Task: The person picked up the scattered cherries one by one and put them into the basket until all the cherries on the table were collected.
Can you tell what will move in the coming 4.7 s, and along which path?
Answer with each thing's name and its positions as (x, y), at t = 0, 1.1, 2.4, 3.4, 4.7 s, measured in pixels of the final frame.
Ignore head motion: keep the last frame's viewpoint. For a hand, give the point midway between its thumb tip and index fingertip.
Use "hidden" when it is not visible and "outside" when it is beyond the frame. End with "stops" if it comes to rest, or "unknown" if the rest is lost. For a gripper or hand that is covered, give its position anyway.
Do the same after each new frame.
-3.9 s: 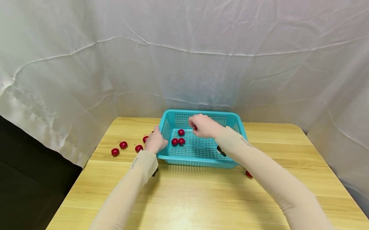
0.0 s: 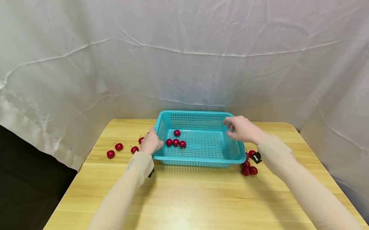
right hand: (226, 130) (260, 159) (252, 170) (252, 175) (256, 179)

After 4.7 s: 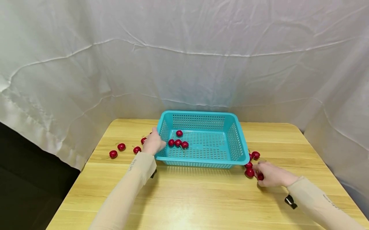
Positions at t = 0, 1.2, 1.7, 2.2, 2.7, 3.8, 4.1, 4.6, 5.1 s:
red cherry: (260, 176) (265, 175) (267, 173) (268, 167) (266, 159) (243, 138) (235, 131) (221, 125) (210, 126)
right hand: (259, 180) (264, 180) (267, 178) (267, 171) (265, 164) (240, 142) (233, 136) (219, 130) (208, 130)

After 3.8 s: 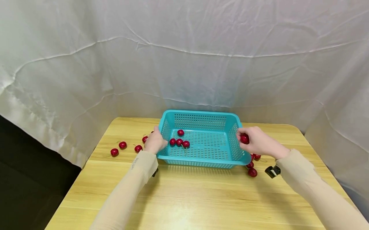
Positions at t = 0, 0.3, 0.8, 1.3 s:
red cherry: (244, 139) (237, 132) (223, 126) (212, 126)
right hand: (242, 143) (235, 136) (221, 130) (210, 130)

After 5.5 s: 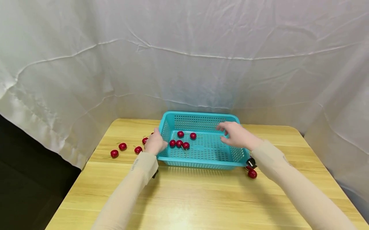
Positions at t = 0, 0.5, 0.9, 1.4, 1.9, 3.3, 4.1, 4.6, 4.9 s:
red cherry: hidden (251, 166) (251, 166) (251, 166) (251, 166) (251, 167) (256, 168) (260, 168) (261, 168)
red cherry: (252, 174) (252, 174) (252, 174) (252, 174) (252, 174) (252, 174) (260, 176) (266, 178) (267, 178)
right hand: (219, 134) (234, 138) (248, 142) (263, 149) (266, 154) (249, 167) (252, 172) (256, 171) (256, 171)

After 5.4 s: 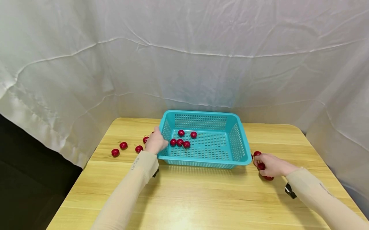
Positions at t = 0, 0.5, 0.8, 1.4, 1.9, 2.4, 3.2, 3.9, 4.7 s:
red cherry: (261, 166) (261, 166) (262, 164) (264, 161) (265, 157) (267, 150) (256, 139) (234, 129) (213, 126)
right hand: (260, 170) (260, 170) (260, 169) (262, 165) (263, 161) (264, 153) (252, 142) (230, 133) (210, 130)

